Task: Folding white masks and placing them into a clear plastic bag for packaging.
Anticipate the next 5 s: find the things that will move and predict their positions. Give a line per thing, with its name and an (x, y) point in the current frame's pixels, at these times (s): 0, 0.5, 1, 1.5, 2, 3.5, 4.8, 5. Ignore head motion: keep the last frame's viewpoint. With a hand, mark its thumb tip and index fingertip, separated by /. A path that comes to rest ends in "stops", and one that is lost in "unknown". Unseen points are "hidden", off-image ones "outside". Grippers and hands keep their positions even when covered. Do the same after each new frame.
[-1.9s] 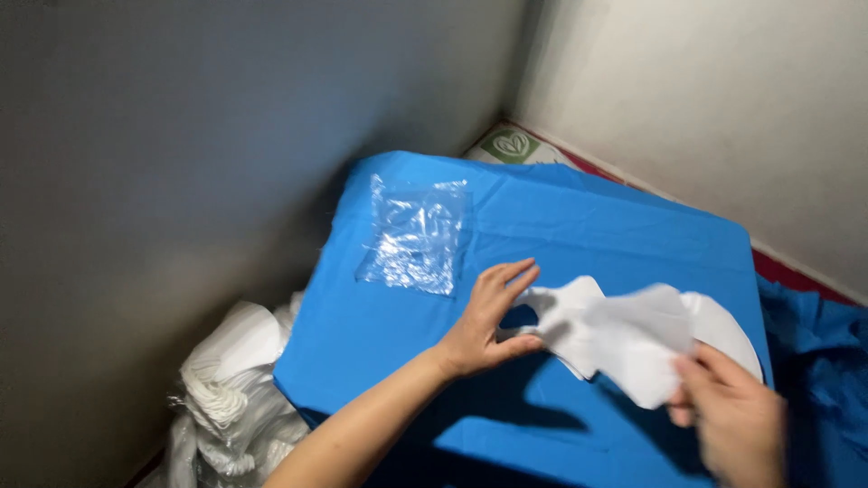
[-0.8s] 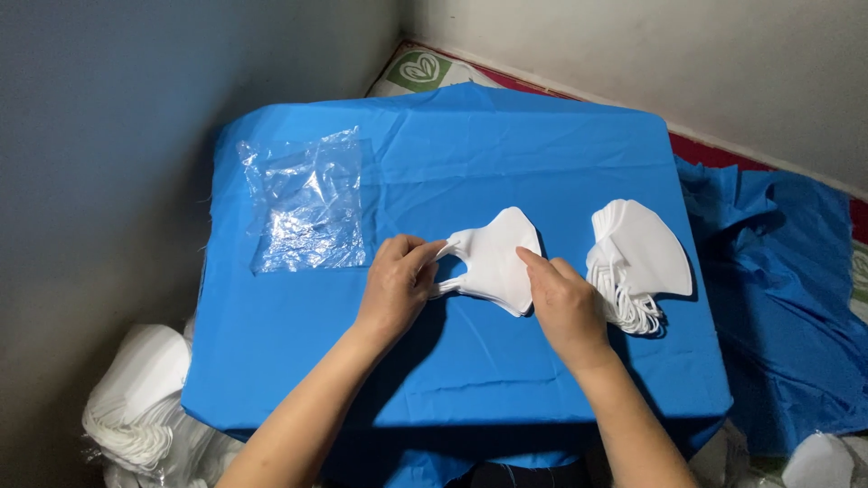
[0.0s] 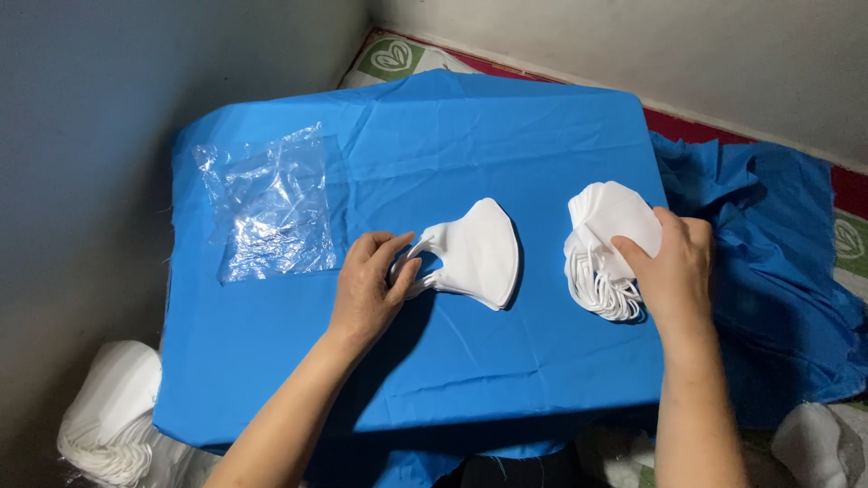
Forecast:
white face mask: (620, 226) (622, 237) (471, 249) (471, 250) (467, 252) (462, 44) (462, 44) hidden
white face mask: hidden hidden (620, 236) (620, 236) (620, 236) (615, 231) (501, 239) (483, 236)
left hand: (415, 261)/(411, 234) (415, 260)/(409, 231) (423, 266)/(409, 218) (416, 261)/(418, 228) (406, 250)/(423, 233) (419, 246)/(414, 214) (431, 246)/(433, 209) (413, 246)/(415, 211)
right hand: (619, 244)/(658, 210) (661, 233)/(664, 225) (516, 256)/(519, 221) (512, 247)/(503, 226) (515, 252)/(494, 239) (640, 246)/(663, 200) (543, 260)/(555, 214) (521, 253)/(524, 213)

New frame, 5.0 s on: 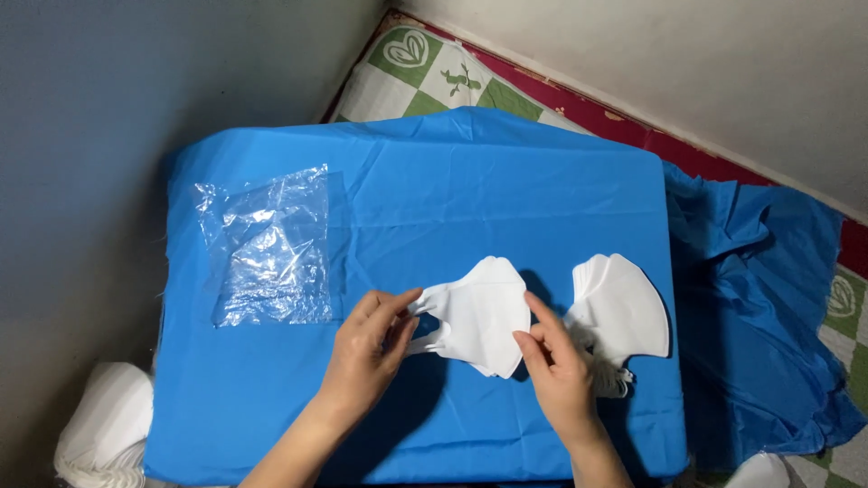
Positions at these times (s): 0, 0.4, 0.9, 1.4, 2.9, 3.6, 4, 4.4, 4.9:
white face mask: (625, 309) (625, 309) (625, 309) (626, 304) (477, 318) stops
white face mask: hidden hidden hidden hidden (619, 313) (619, 313) (619, 313) (618, 319) (519, 343)
left hand: (412, 322)/(418, 288) (407, 312)/(418, 286) (423, 321)/(415, 281) (417, 315)/(410, 282) (410, 323)/(415, 289) (411, 323)/(411, 289) (416, 317)/(407, 283) (413, 319)/(405, 281) (446, 353)/(452, 311)
right hand: (520, 336)/(528, 299) (506, 328)/(501, 305) (608, 333)/(614, 311) (635, 330)/(665, 309) (512, 336)/(520, 304) (517, 341)/(518, 311) (613, 330)/(661, 288) (650, 328)/(660, 328) (554, 366)/(571, 321)

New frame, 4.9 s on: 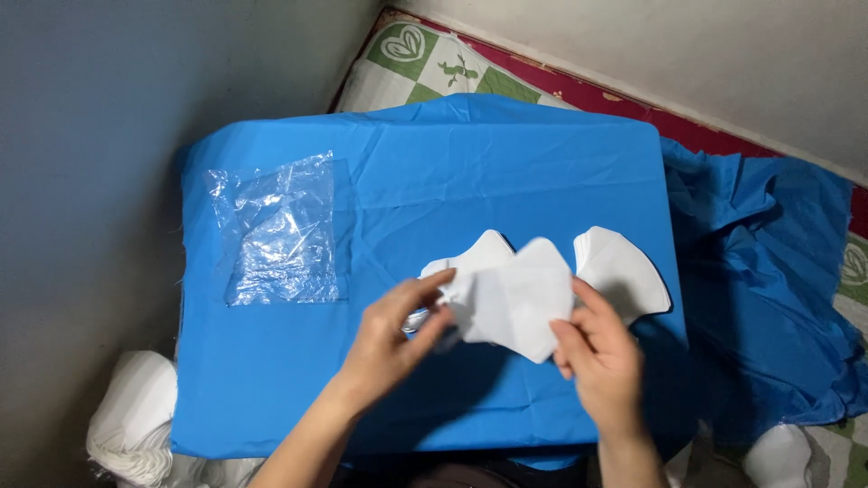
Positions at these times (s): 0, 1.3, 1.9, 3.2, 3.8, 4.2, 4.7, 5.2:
white face mask: (518, 301) (480, 288) (480, 288) hidden hidden hidden hidden hidden
white face mask: (624, 274) (624, 274) (615, 274) (479, 284) (480, 293) (493, 304) stops
white face mask: hidden hidden hidden (619, 280) (619, 280) (619, 280) (616, 283) (544, 308)
left hand: (449, 314)/(452, 274) (422, 293)/(419, 266) (424, 289)/(416, 262) (420, 294)/(420, 266) (420, 294)/(420, 268) (424, 288)/(417, 262) (417, 282)/(410, 258) (459, 315)/(466, 278)
right hand: (555, 327)/(569, 283) (542, 299)/(532, 275) (616, 292)/(658, 256) (514, 301)/(506, 275) (523, 304)/(517, 280) (618, 288)/(664, 254) (642, 289)/(654, 278) (587, 332)/(609, 291)

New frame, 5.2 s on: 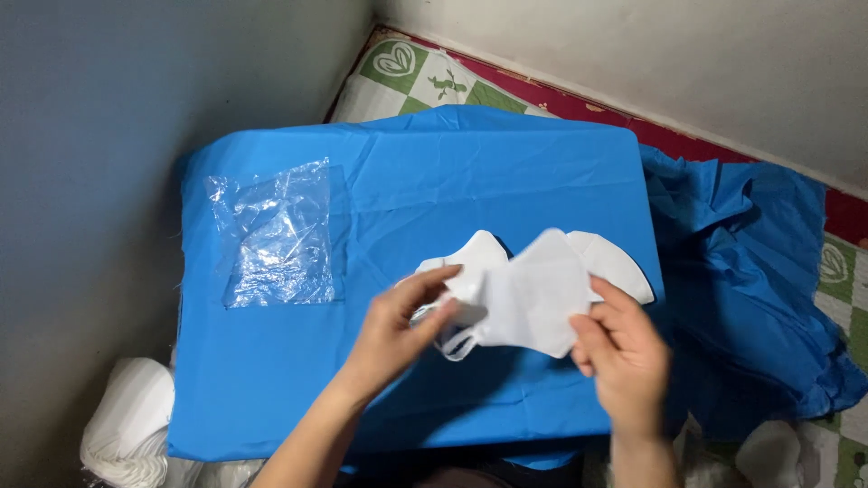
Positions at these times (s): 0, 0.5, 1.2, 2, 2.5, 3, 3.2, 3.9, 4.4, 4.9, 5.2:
white face mask: (533, 296) (471, 284) (473, 284) (473, 284) (473, 284) hidden hidden hidden hidden hidden hidden
white face mask: (613, 266) (613, 266) (613, 266) (602, 285) (500, 288) (475, 280) (474, 281) (477, 284) (477, 284) hidden hidden
white face mask: hidden hidden hidden hidden (607, 275) (607, 275) (607, 275) (598, 279) (571, 322) (478, 280) (473, 282)
left hand: (453, 305)/(459, 271) (416, 283)/(414, 258) (417, 290)/(414, 259) (408, 280)/(403, 250) (432, 299)/(425, 252) (416, 288)/(417, 260) (413, 290)/(418, 262) (411, 279)/(406, 251) (432, 325)/(426, 250) (411, 280)/(417, 248) (425, 290)/(416, 254)
right hand: (575, 321)/(594, 281) (508, 301)/(505, 272) (523, 299)/(517, 269) (636, 291)/(638, 289) (533, 314)/(551, 267) (506, 299)/(495, 276) (508, 298)/(492, 278) (601, 289)/(639, 257) (609, 335)/(615, 333) (507, 301)/(519, 264) (501, 297)/(499, 265)

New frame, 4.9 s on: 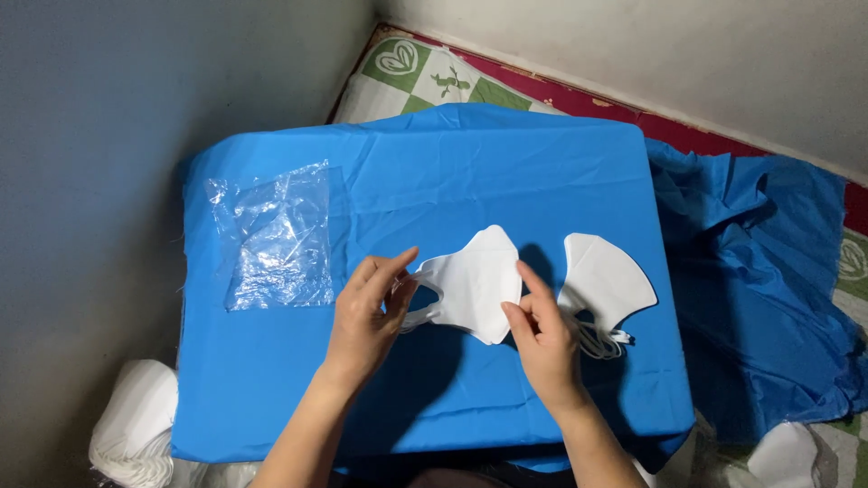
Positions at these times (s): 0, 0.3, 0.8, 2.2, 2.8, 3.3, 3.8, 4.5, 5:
white face mask: (606, 279) (606, 279) (606, 279) (489, 293) (472, 286) (474, 288) (474, 288) (474, 288) hidden
white face mask: hidden hidden hidden (603, 288) (603, 288) (603, 288) (598, 298) (502, 298) (475, 286)
left hand: (409, 284)/(415, 251) (426, 293)/(415, 257) (420, 292)/(419, 258) (410, 292)/(414, 263) (408, 291)/(418, 267) (424, 289)/(411, 256) (420, 288)/(407, 256) (426, 296)/(429, 263) (421, 288)/(417, 258)
right hand: (508, 304)/(519, 267) (502, 299)/(500, 268) (516, 305)/(510, 280) (531, 310)/(542, 277) (510, 297)/(495, 278) (612, 292)/(643, 252) (626, 289)/(638, 286) (545, 314)/(558, 273) (511, 298)/(502, 274)

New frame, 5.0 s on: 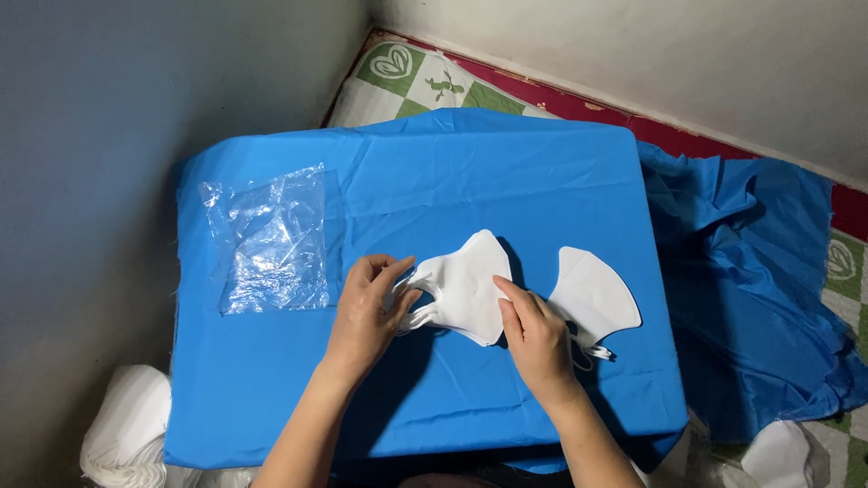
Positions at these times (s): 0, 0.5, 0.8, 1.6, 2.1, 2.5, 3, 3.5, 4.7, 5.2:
white face mask: (594, 293) (594, 293) (594, 293) (562, 347) (471, 301) (468, 304) (468, 304) (468, 304) hidden hidden
white face mask: hidden hidden hidden (595, 301) (595, 301) (595, 301) (583, 303) (566, 348) hidden hidden
stack of white face masks: (468, 290) (468, 290) (468, 290) (468, 290) (468, 290) (468, 290) (468, 290) (468, 290) (464, 301) (421, 414)
left hand: (415, 289)/(411, 259) (412, 293)/(413, 273) (414, 293)/(405, 261) (474, 369)/(459, 277) (406, 285)/(413, 262) (413, 293)/(406, 262) (432, 311)/(426, 275) (498, 330)/(506, 301) (460, 272)/(447, 251) (441, 354)/(451, 342)
right hand: (505, 298)/(496, 275) (511, 305)/(503, 281) (605, 302)/(631, 261) (597, 342)/(599, 332) (515, 291)/(507, 263) (530, 296)/(522, 273) (602, 308)/(623, 280) (607, 338)/(624, 360) (492, 307)/(517, 261) (476, 366)/(498, 308)

